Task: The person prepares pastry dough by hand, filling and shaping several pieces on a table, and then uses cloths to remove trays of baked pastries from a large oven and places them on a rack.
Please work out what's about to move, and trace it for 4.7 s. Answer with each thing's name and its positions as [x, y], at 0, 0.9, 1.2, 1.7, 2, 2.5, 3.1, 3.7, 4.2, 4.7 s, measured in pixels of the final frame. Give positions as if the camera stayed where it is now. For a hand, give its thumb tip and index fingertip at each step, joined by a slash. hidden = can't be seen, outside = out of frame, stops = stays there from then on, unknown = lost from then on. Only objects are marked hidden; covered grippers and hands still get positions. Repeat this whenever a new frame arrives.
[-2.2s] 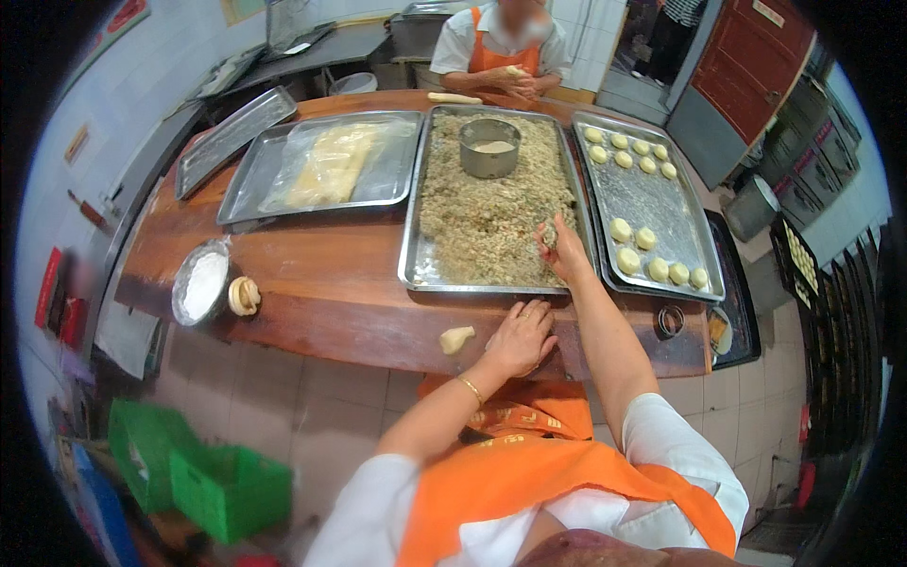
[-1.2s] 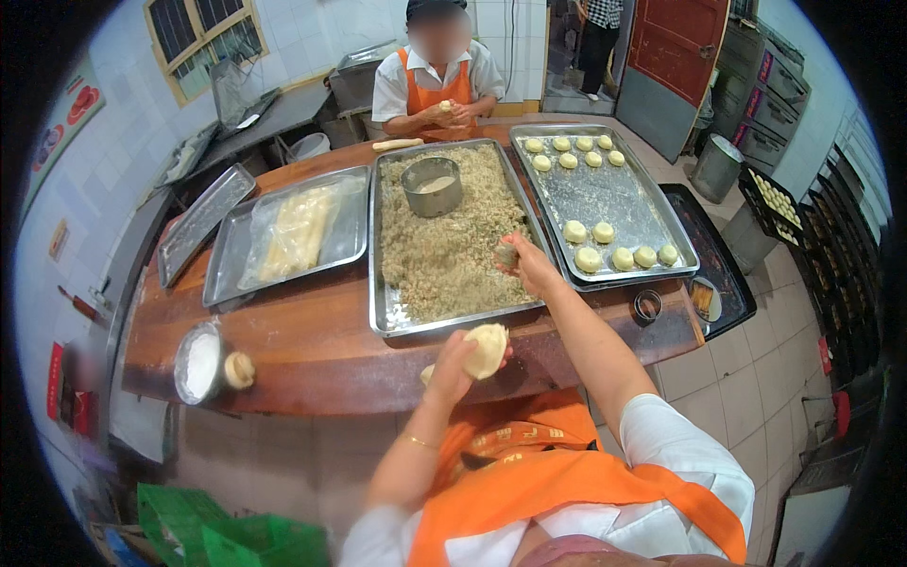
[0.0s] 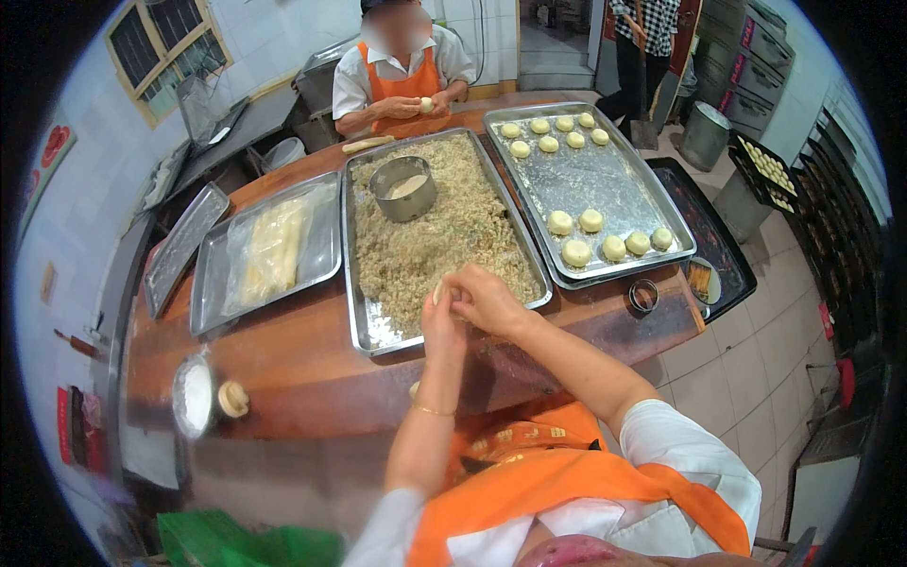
pale pastry dough round: [438, 293] [435, 294] [443, 301] [443, 300] [457, 310] [469, 322] [476, 344] [490, 346] [497, 348] [493, 357]
left hand: [442, 285]/[449, 276] [411, 275]/[425, 273] [420, 276]/[435, 272] [433, 281]/[447, 274] [432, 285]/[452, 276] [440, 304]/[465, 286] [450, 330]/[479, 325] [461, 335]/[496, 327] [477, 340]/[508, 336] [467, 347]/[504, 338]
right hand: [457, 301]/[451, 285] [459, 265]/[458, 237] [439, 290]/[428, 264] [448, 298]/[435, 267] [455, 305]/[434, 274] [458, 360]/[444, 292] [448, 361]/[439, 309] [475, 332]/[455, 331] [499, 314]/[462, 335] [503, 317]/[458, 330]

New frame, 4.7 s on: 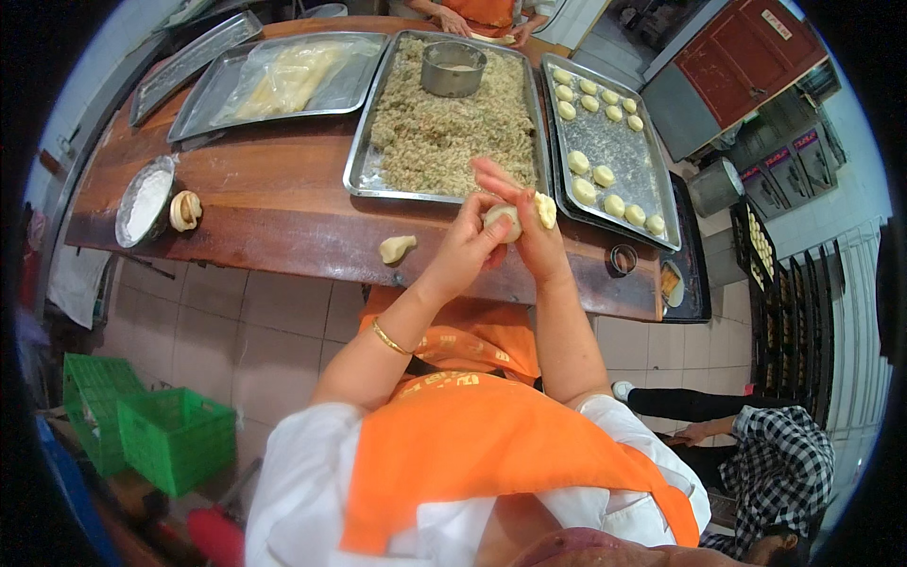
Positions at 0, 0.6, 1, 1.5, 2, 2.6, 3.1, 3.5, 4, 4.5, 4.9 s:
pale pastry dough round: [503, 223] [513, 222] [512, 223] [508, 223] [489, 221] [472, 216] [468, 216] [468, 222] [485, 239] [460, 259] [456, 259]
small dough scrap: hidden hidden hidden hidden hidden hidden hidden hidden [535, 225] [505, 264] [505, 264]
left hand: [487, 198]/[514, 214] [506, 215]/[515, 217] [499, 213]/[510, 218] [503, 213]/[507, 215] [483, 204]/[494, 210] [457, 201]/[480, 207] [453, 203]/[474, 203] [457, 202]/[475, 212] [488, 252]/[496, 223] [473, 220]/[470, 212] [475, 236]/[473, 213]
right hand: [535, 184]/[478, 185] [536, 183]/[478, 179] [550, 179]/[490, 170] [531, 182]/[477, 188] [495, 196]/[495, 196] [496, 213]/[499, 207] [498, 219]/[498, 208] [496, 229]/[496, 214] [513, 233]/[522, 222] [526, 255]/[534, 236] [526, 269]/[530, 255]

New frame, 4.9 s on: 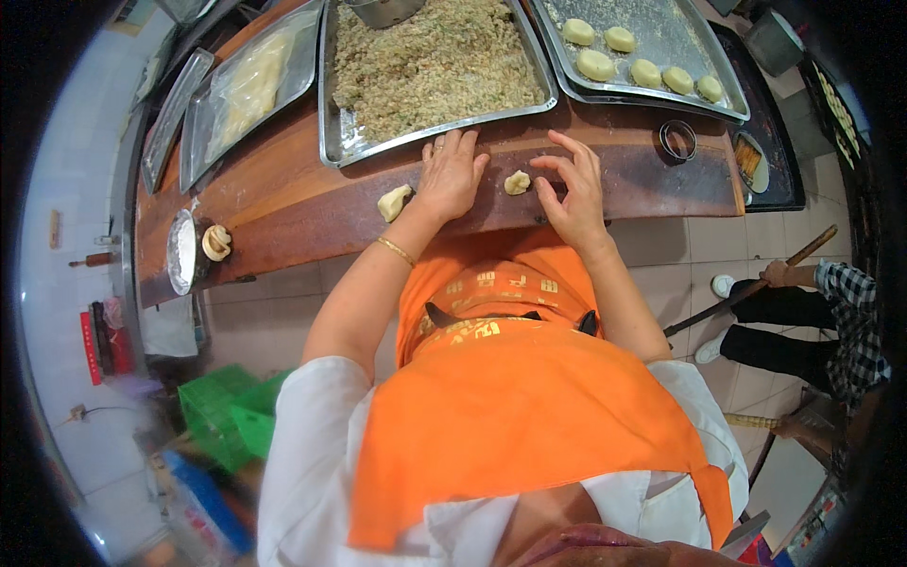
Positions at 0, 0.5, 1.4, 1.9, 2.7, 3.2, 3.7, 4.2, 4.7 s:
pale pastry dough round: [457, 193] [454, 193] [451, 182] [649, 48] stops
pale pastry dough lump: [393, 203] [393, 203] [393, 203] [393, 203] [397, 205] [396, 198] [404, 197] [393, 217] [407, 217]
small dough scrap: [516, 183] [516, 183] [516, 183] [516, 183] [510, 189] [416, 204] [417, 209] hidden hidden
left hand: [481, 156]/[472, 131] [446, 143]/[450, 134] [441, 167]/[458, 158] [441, 158]/[457, 153] [403, 221]/[387, 194] [398, 213]/[389, 193] [395, 206]/[395, 193] [398, 217]/[393, 202] [435, 171]/[440, 145]
right hand: [544, 180]/[543, 164] [551, 188]/[547, 176] [493, 197]/[490, 167] [640, 58]/[649, 35] [525, 200]/[512, 179] [442, 216]/[414, 204] [433, 212]/[423, 198] [405, 219]/[396, 206] [461, 174]/[445, 152]

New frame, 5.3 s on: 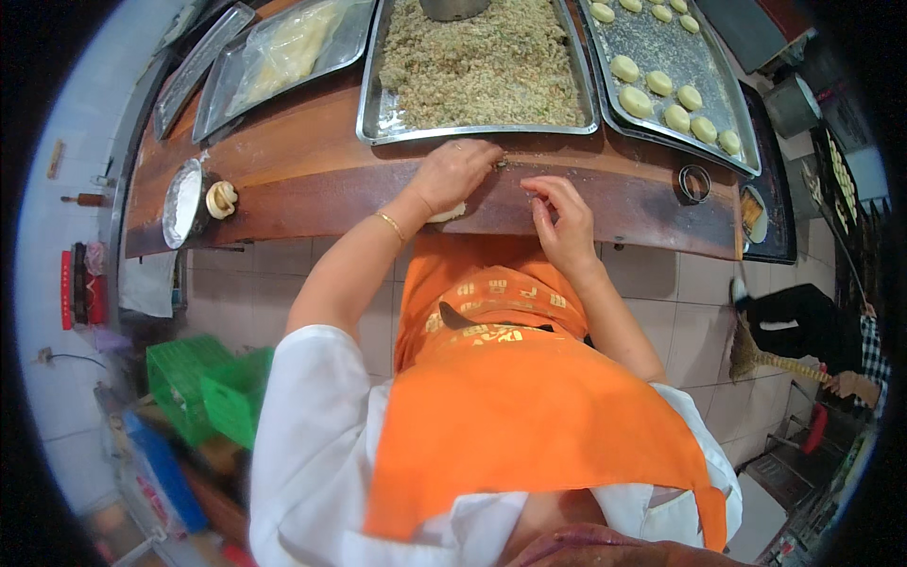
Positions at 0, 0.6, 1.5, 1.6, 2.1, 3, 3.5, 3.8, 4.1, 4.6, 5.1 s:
pale pastry dough lump: [448, 213] hidden hidden hidden hidden [444, 213] [421, 183] [429, 133] [438, 84] [438, 76] [446, 111]
handful of nut filling: hidden hidden hidden hidden hidden [533, 56] [506, 64] hidden hidden hidden [454, 110]
left hand: [486, 170]/[498, 142] [490, 199]/[488, 153] [483, 199]/[482, 162] [483, 198]/[481, 161] [480, 193]/[476, 159] [437, 219]/[436, 188] [411, 163]/[425, 157] [445, 75]/[465, 68] [439, 83]/[455, 81] [417, 72]/[450, 66] [428, 86]/[446, 89]
right hand: [538, 200]/[530, 184] [535, 92]/[536, 65] [492, 104]/[508, 98] [494, 99]/[513, 100] [507, 47]/[508, 72] [550, 42]/[519, 48] [511, 35]/[500, 54] [461, 90]/[456, 61] [456, 99]/[451, 81] [457, 97]/[452, 70] [444, 104]/[442, 56]

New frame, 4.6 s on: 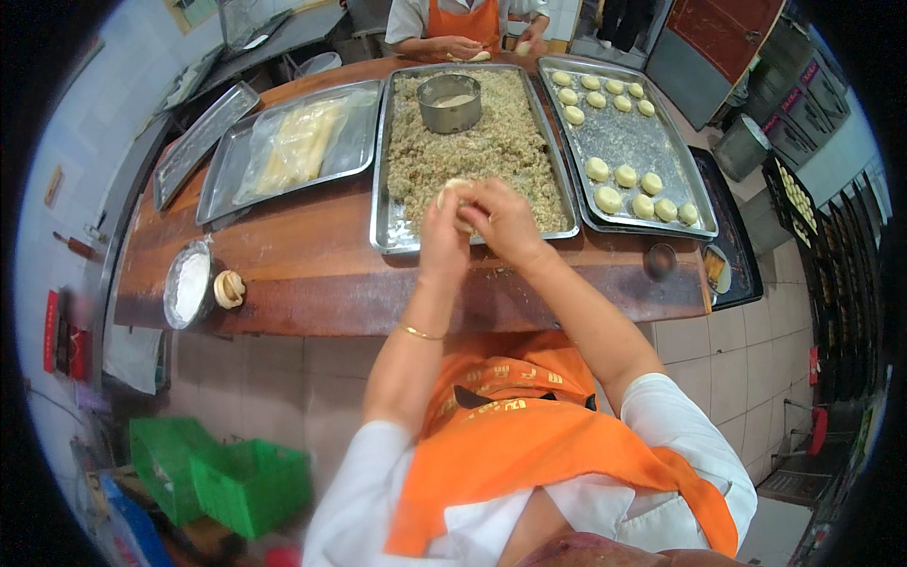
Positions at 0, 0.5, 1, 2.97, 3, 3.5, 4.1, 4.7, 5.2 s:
pale pastry dough lump: [456, 196] [466, 226] [463, 240] [502, 259] [510, 257] [501, 266] stops
left hand: [432, 187]/[459, 182] [439, 200]/[455, 202] [438, 212]/[454, 206] [475, 245]/[507, 249] [474, 244]/[508, 249] [473, 251]/[509, 258] [499, 261]/[509, 260] stops
right hand: [467, 212]/[464, 188] [460, 220]/[459, 177] [457, 243]/[447, 197] [486, 247]/[466, 240] [490, 241]/[467, 242] [506, 236]/[469, 243] [521, 219]/[468, 237] [520, 221]/[469, 244] [513, 226]/[463, 238]

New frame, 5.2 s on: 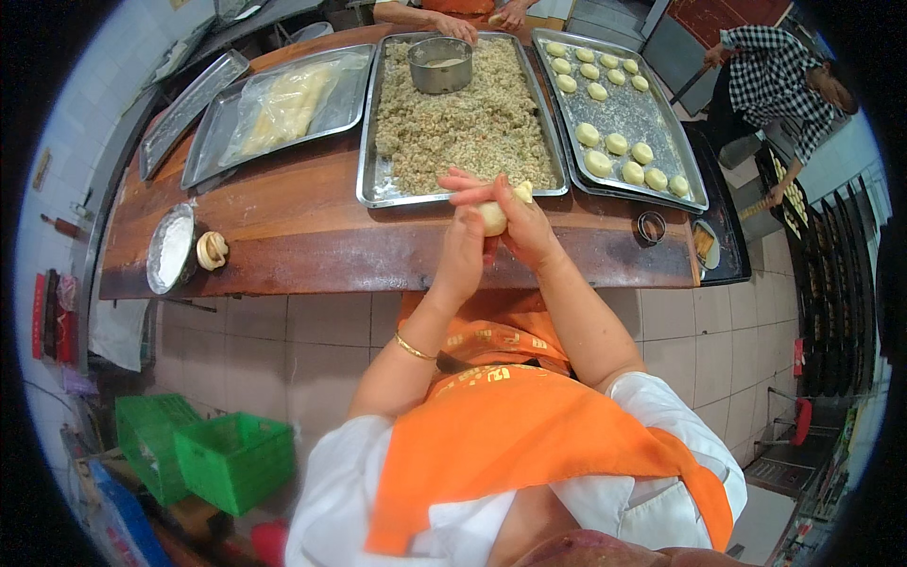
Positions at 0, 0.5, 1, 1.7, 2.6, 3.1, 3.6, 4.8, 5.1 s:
pale pastry dough lump: [490, 218] [482, 218] [469, 227] [466, 222] [472, 227] [439, 256] hidden [608, 176] [665, 151]
tiny dough scrap: hidden hidden hidden hidden [507, 198] [503, 252] stops
left hand: [481, 208]/[494, 212] [484, 204]/[491, 205] [456, 203]/[469, 205] [439, 204]/[468, 208] [483, 240]/[483, 212] [434, 220]/[426, 221] [431, 223]/[413, 217] [474, 238]/[476, 231] [423, 257]/[425, 253]
right hand: [503, 173]/[451, 186] [488, 177]/[464, 197] [489, 212]/[489, 212] [486, 213]/[486, 208] [495, 214]/[497, 196] [531, 236]/[528, 215] [532, 246]/[528, 234] [598, 188]/[611, 163] [659, 158]/[665, 141]

